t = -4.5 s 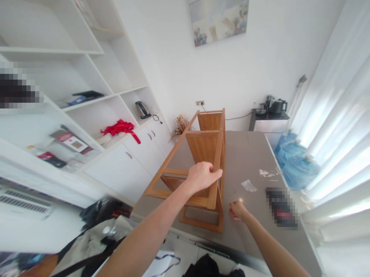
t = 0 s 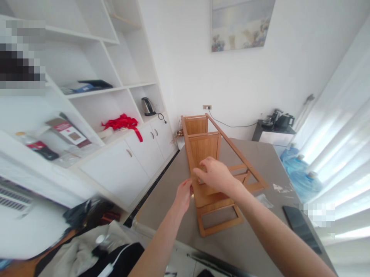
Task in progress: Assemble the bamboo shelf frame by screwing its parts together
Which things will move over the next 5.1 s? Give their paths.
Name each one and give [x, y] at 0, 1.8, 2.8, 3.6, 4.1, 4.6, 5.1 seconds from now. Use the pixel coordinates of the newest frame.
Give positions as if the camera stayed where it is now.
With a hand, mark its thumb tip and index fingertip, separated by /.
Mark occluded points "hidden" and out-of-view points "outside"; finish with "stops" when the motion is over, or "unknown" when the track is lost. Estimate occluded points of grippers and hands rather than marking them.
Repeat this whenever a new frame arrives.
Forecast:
bamboo shelf frame: [211, 169] [220, 162] [204, 167] [199, 173] [201, 171] [197, 173] [199, 173]
small metal screw: hidden [251, 203] [183, 172] [179, 174] hidden hidden hidden
left hand: [196, 180]/[198, 181] [193, 171]/[196, 171] [181, 180]/[184, 176] [181, 182]/[184, 176] [182, 180]/[185, 176] [182, 184]/[186, 176] [183, 184]/[185, 175]
right hand: [199, 168]/[203, 170] [256, 200]/[253, 202] [187, 170]/[187, 175] [183, 174]/[182, 177] [187, 178]/[182, 179] [185, 181]/[182, 181] [183, 179]/[183, 183]

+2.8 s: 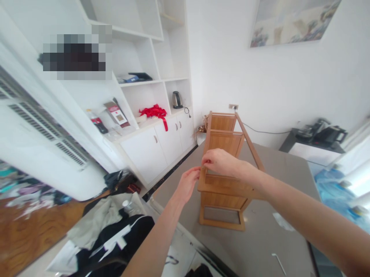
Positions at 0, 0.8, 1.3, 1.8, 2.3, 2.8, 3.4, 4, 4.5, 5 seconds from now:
bamboo shelf frame: [224, 165] [219, 170] [221, 168] [217, 169] [219, 170] [222, 200] [220, 219] [212, 219] [208, 219] [208, 223]
small metal screw: [204, 165] [200, 166] hidden hidden hidden hidden hidden hidden [193, 186] [193, 187]
left hand: [201, 172]/[204, 170] [201, 174]/[204, 170] [202, 172]/[205, 169] [201, 176]/[205, 169] [202, 176]/[205, 168] [204, 184]/[205, 173] [204, 190]/[206, 182] [200, 192]/[202, 184] [198, 192]/[199, 184] [196, 194]/[199, 189]
right hand: [208, 164]/[207, 169] [204, 166]/[202, 170] [207, 172]/[202, 171] [204, 174]/[201, 173] [203, 172]/[203, 176] [208, 179]/[205, 182] [195, 188]/[205, 185] [196, 187]/[200, 191] stops

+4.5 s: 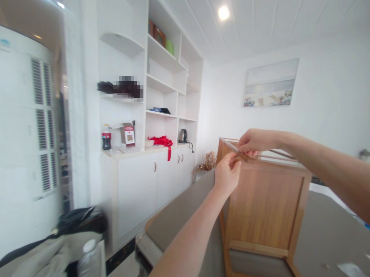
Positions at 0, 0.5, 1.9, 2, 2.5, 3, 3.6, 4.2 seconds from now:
bamboo shelf frame: [262, 204] [265, 207] [265, 208] [265, 208] [267, 211] [265, 211] [266, 213] [301, 218]
left hand: [240, 163]/[240, 154] [240, 163]/[242, 158] [244, 160]/[242, 158] [245, 158]/[244, 158] [244, 157]/[245, 159] [242, 162]/[246, 160] [245, 162]/[243, 152] [246, 171]/[239, 161]
right hand: [241, 153]/[245, 156] [241, 152]/[246, 155] [243, 154]/[242, 155] [243, 153]/[242, 155] [244, 153]/[243, 156] [242, 153]/[243, 156] [249, 156]/[240, 158] [364, 181]/[352, 179]

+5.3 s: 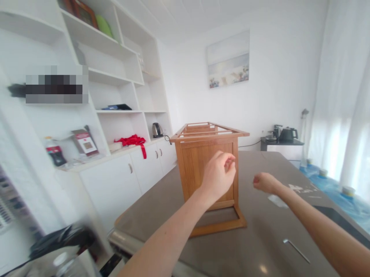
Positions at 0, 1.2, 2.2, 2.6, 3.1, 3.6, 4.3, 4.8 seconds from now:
bamboo shelf frame: [208, 173] [199, 113] [197, 111] [195, 113] [194, 113] [194, 114] [194, 117] [195, 117]
left hand: [232, 164]/[236, 162] [225, 115]/[221, 116] [220, 103]/[214, 114] [228, 109]/[219, 117] [225, 106]/[217, 115] [226, 107]/[217, 116] [227, 97]/[228, 103] [217, 127]/[219, 118]

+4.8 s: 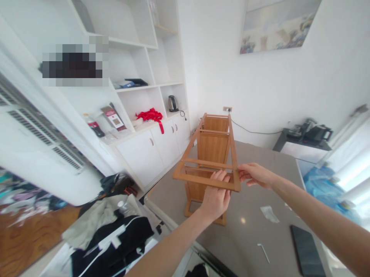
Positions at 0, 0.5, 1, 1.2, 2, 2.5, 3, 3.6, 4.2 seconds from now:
left hand: [228, 191]/[232, 179] [231, 179]/[233, 174] [232, 176]/[233, 175] [232, 176]/[233, 175] [235, 175]/[236, 174] stops

